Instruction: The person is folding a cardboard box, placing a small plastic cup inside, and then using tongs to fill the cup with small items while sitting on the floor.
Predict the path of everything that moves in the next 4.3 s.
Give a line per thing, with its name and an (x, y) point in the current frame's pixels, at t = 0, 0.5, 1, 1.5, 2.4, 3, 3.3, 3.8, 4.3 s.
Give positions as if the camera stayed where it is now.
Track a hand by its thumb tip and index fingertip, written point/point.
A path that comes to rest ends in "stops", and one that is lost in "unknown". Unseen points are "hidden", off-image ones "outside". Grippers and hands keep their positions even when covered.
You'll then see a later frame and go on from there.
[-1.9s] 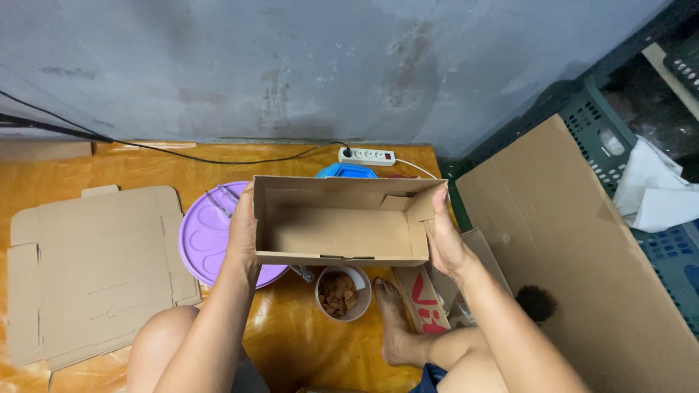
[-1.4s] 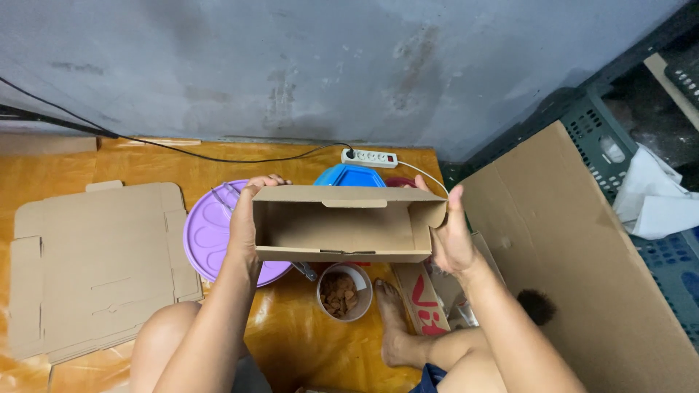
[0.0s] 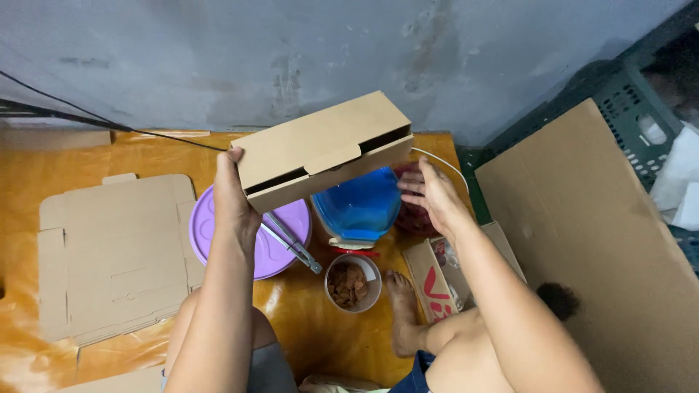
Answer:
folded brown cardboard box: (323, 153) (324, 189) (279, 186) (213, 189) (209, 183) (240, 225) (241, 241) (251, 239) (251, 235)
metal tongs: (286, 237) (286, 237) (286, 237) (284, 238) (354, 155) (407, 173) (390, 172) (365, 180) (360, 185)
left hand: (236, 154)/(243, 148) (225, 172)/(224, 163) (190, 155)/(187, 161) (118, 170)/(121, 176) (115, 173)/(123, 177) (177, 195)/(170, 200) (184, 223)/(174, 215) (257, 261)/(245, 198) (257, 251)/(251, 205)
right hand: (426, 156)/(416, 165) (425, 158)/(408, 156) (367, 182)/(364, 171) (301, 240)/(306, 216) (357, 187)/(369, 186) (409, 197)/(421, 199) (397, 198)/(407, 201) (367, 212)/(381, 208) (366, 214)/(382, 203)

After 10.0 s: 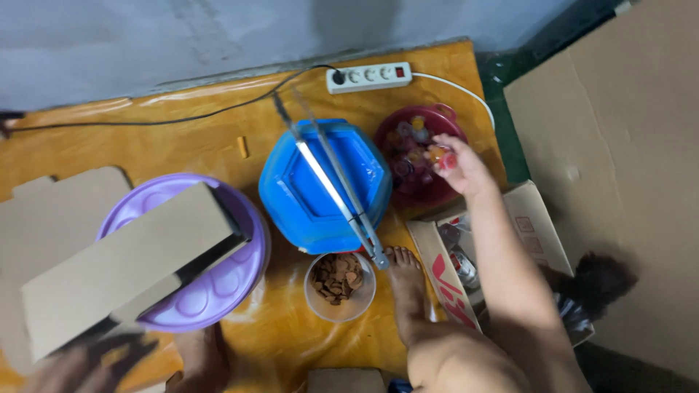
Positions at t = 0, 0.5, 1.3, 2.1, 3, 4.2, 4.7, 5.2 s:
folded brown cardboard box: (133, 271) (135, 242) (137, 250) (132, 256) (146, 243) (165, 235) stops
small red and orange jelly cups: (442, 158) (348, 264) (162, 275) hidden (35, 337) stops
clear plastic water cup with red label: hidden hidden hidden hidden hidden (455, 271) (443, 259) (467, 251)
left hand: (183, 292)/(124, 315) (130, 313)/(90, 214) (103, 288)/(113, 226) (132, 289)/(123, 261) (230, 269)/(225, 232) unknown
right hand: (444, 138)/(439, 136) (369, 181)/(357, 147) (196, 223)/(203, 226) (273, 303)/(268, 274) (278, 348)/(272, 309) (495, 254)/(493, 251) (442, 275)/(451, 255) (452, 254)/(469, 236)

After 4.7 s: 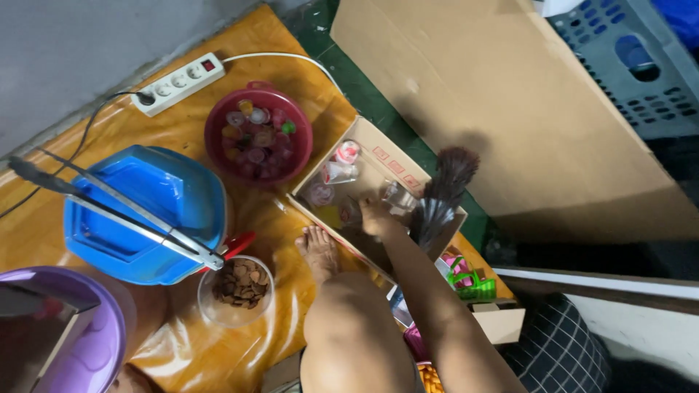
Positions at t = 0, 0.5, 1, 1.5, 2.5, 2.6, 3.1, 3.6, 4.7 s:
clear plastic water cup with red label: (352, 211) (345, 196) hidden hidden hidden hidden hidden hidden hidden
right hand: (363, 224)/(364, 201) (344, 204)/(351, 179) outside outside outside outside outside outside outside

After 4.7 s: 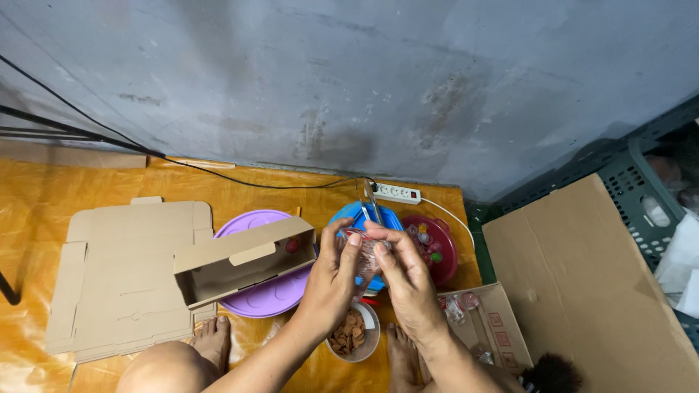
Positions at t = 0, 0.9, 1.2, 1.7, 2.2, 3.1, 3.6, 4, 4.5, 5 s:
left hand: (355, 241)/(352, 220) (354, 243)/(351, 222) (362, 255)/(352, 221) (359, 251)/(353, 221) (358, 249)/(355, 222) (361, 249)/(360, 224) (360, 248)/(362, 227) (369, 255)/(368, 233) (367, 252)/(368, 228) (364, 251)/(366, 228)

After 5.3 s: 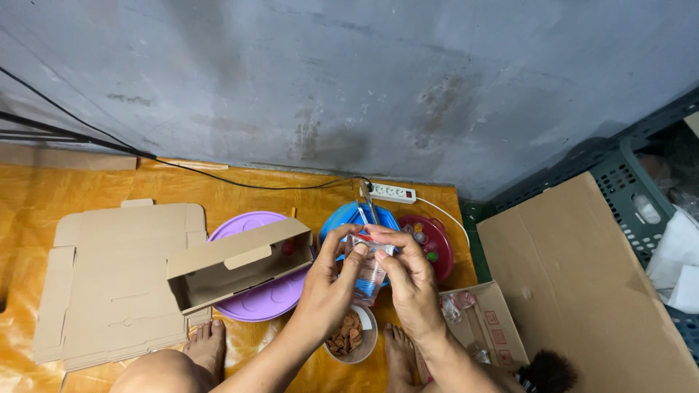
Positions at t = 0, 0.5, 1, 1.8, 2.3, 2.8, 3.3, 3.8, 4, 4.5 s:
clear plastic water cup with red label: (368, 265) (366, 265) (364, 264) (363, 263) (361, 265) (362, 258) (366, 251) (367, 250) stops
left hand: (362, 253)/(361, 229) (355, 248)/(358, 225) (357, 246)/(338, 257) (352, 246)/(338, 256) (350, 247)/(336, 256) (359, 247)/(344, 219) (360, 249)/(346, 217) (356, 250)/(353, 215) (357, 249)/(354, 215) (368, 256)/(359, 217)
right hand: (381, 258)/(373, 240) (378, 259)/(370, 242) (371, 259)/(366, 240) (376, 264)/(371, 231) (370, 262)/(366, 242) (375, 262)/(367, 238) (376, 255)/(376, 225) (379, 256)/(377, 227) (382, 255)/(377, 226) (383, 260)/(383, 224)

